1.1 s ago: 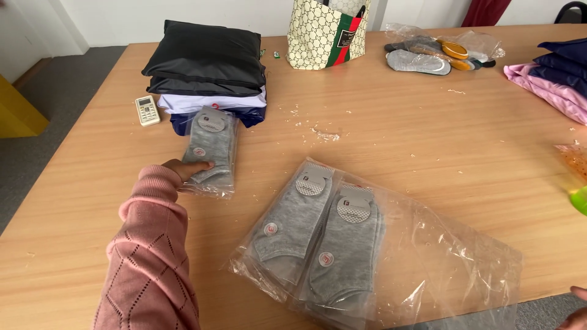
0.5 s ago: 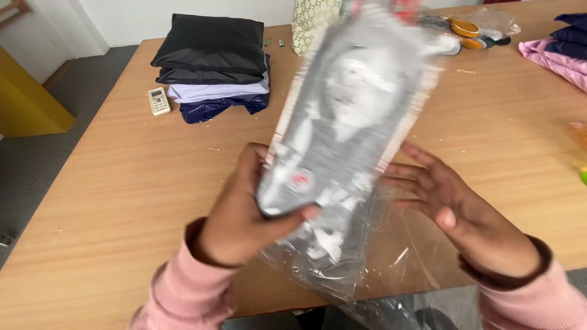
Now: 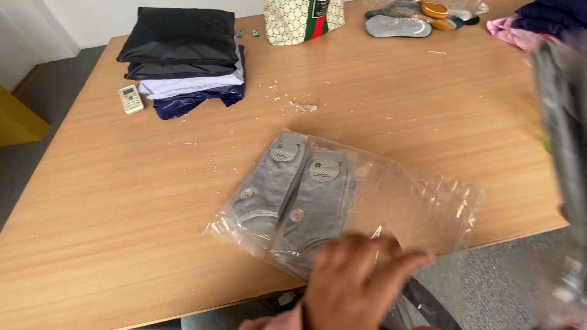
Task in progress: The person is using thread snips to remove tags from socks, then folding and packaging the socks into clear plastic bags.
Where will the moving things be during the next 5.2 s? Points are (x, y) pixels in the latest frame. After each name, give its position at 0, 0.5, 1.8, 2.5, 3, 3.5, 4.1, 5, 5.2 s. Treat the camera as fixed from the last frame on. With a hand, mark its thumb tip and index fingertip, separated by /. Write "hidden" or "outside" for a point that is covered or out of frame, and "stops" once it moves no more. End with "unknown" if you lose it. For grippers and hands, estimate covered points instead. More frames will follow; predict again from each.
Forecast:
bundle of packaged grey socks: (564, 156) hidden (416, 221) (415, 205) (414, 199) (394, 194) (407, 201) (404, 196) (380, 196)
large clear plastic bag with socks: (344, 206) (341, 219) (353, 218) (370, 212) (354, 208) (355, 210) (354, 207) stops
left hand: (433, 326)/(418, 246) (442, 276)/(457, 237) (455, 327)/(463, 255) (442, 303)/(442, 265) (389, 308)/(388, 307) (440, 301)/(438, 320) (408, 276)/(405, 280) (414, 254)/(392, 270) (477, 264)/(456, 268)

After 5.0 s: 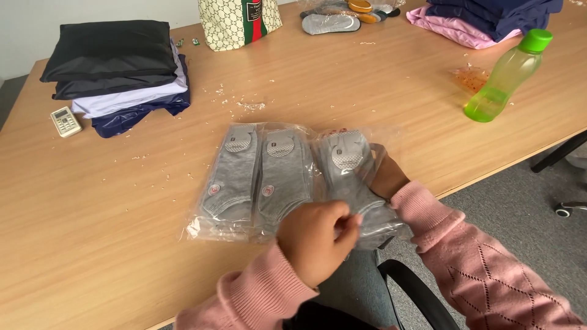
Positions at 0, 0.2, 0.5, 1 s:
bundle of packaged grey socks: (353, 174) (332, 179) (323, 185) (317, 185)
left hand: (358, 219)/(341, 238) (405, 214)/(391, 222) (425, 236)/(423, 222) (195, 214)/(201, 211)
right hand: (355, 165)/(368, 144) (338, 163)/(360, 135) (327, 156)/(350, 145) (324, 183)/(330, 155)

